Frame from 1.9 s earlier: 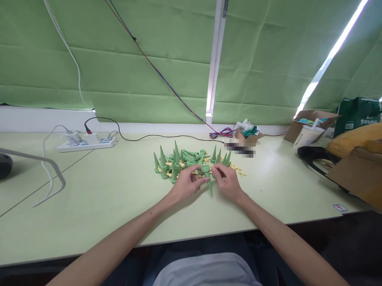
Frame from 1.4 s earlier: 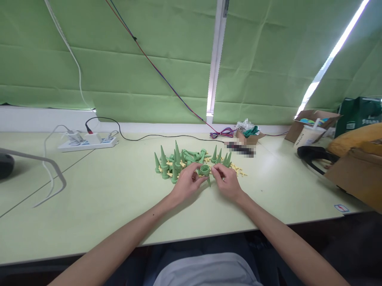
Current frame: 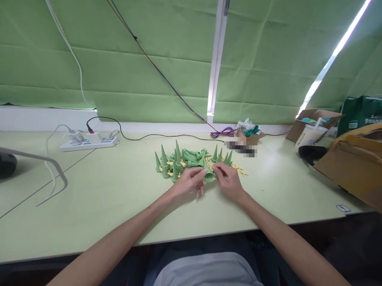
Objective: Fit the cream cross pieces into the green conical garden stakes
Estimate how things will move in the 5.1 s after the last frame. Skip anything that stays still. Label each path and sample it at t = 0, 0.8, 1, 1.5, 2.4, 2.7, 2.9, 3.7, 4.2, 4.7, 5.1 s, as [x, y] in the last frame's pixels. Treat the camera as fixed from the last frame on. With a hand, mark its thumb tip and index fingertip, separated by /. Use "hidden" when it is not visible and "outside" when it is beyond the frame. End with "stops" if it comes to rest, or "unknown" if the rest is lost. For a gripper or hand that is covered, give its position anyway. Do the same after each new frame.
left hand: [208, 171]/[210, 179] [208, 173]/[206, 168] [205, 166]/[204, 180] [208, 170]/[207, 183] [205, 165]/[205, 182] [203, 165]/[209, 181] [204, 167]/[211, 179] [208, 177]/[204, 181] [205, 165]/[204, 183] [206, 169]/[209, 183] [210, 176]/[206, 181]

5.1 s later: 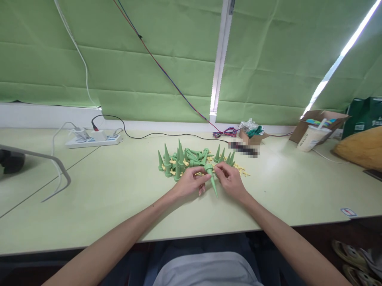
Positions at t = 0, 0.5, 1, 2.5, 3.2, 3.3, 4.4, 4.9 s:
green conical garden stake: [212, 177] [211, 175] [210, 172] [210, 169] [208, 174] [210, 177] [210, 175] [210, 171]
left hand: [213, 175]/[209, 180] [213, 177]/[209, 173] [209, 176]/[210, 171] [211, 175]/[202, 183] [209, 179]/[212, 182] [210, 180]/[215, 181] [213, 175]/[205, 180] [210, 176]/[207, 177]

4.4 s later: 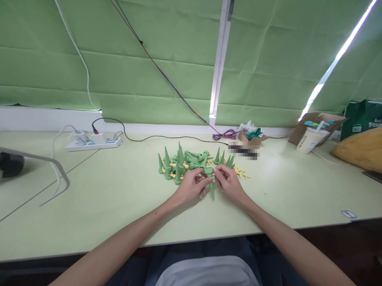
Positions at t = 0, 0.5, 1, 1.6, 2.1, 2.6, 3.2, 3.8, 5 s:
green conical garden stake: [210, 178] [210, 173] [211, 169] [209, 177] stops
left hand: [213, 178]/[205, 183] [210, 179]/[207, 180] [210, 172]/[208, 182] [211, 172]/[212, 182] [213, 178]/[205, 184] [211, 175]/[202, 184] [212, 174]/[206, 184] [210, 171]/[209, 182] [211, 174]/[215, 178]
right hand: [214, 170]/[216, 178] [215, 169]/[216, 178] [217, 167]/[217, 174] [213, 172]/[214, 179] [213, 172]/[216, 180] [212, 172]/[214, 179] [212, 174]/[213, 181] [210, 178]/[213, 182] [208, 182]/[211, 186]

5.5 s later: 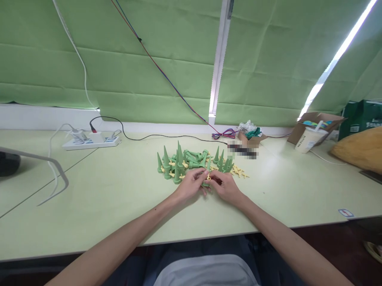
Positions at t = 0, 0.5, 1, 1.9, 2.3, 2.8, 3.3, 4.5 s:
left hand: [211, 172]/[213, 179] [209, 173]/[202, 180] [206, 177]/[200, 182] [192, 184]/[201, 172] [190, 182]/[200, 175] [202, 172]/[204, 170] [209, 180]/[210, 177] [207, 174]/[205, 177]
right hand: [207, 180]/[208, 184] [211, 183]/[215, 184] [218, 179]/[216, 177] [211, 179]/[210, 177] [211, 180]/[209, 180] [208, 180]/[208, 181] [211, 178]/[208, 181] [213, 175]/[212, 176]

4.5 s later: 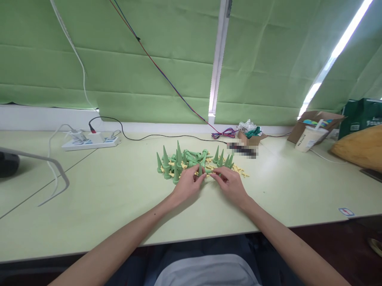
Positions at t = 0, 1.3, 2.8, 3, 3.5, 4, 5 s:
left hand: [206, 174]/[205, 176] [208, 173]/[206, 176] [208, 172]/[205, 178] [208, 173]/[206, 179] [210, 178]/[208, 178] [209, 174]/[207, 177] [207, 172]/[200, 184]
right hand: [213, 174]/[212, 176] [212, 177]/[207, 176] [210, 178]/[208, 179] [211, 176]/[214, 184] [212, 174]/[218, 185] [212, 175]/[212, 181] [212, 174]/[215, 184]

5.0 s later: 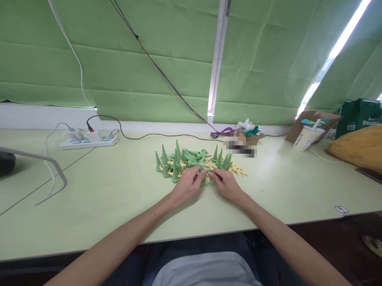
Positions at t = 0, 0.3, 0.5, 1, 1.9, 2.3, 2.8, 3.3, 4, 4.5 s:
left hand: [205, 171]/[198, 183] [208, 173]/[201, 183] [206, 171]/[198, 181] [206, 171]/[199, 180] [210, 178]/[209, 179] [206, 174]/[207, 174] [208, 176]/[209, 179] [206, 175]/[206, 177] stops
right hand: [210, 173]/[214, 183] [210, 172]/[216, 186] [211, 172]/[211, 180] [210, 173]/[215, 183] [211, 171]/[217, 182] [210, 174]/[208, 175] [211, 172]/[217, 183] [210, 174]/[211, 180] [210, 176]/[209, 178] [210, 175]/[212, 183]

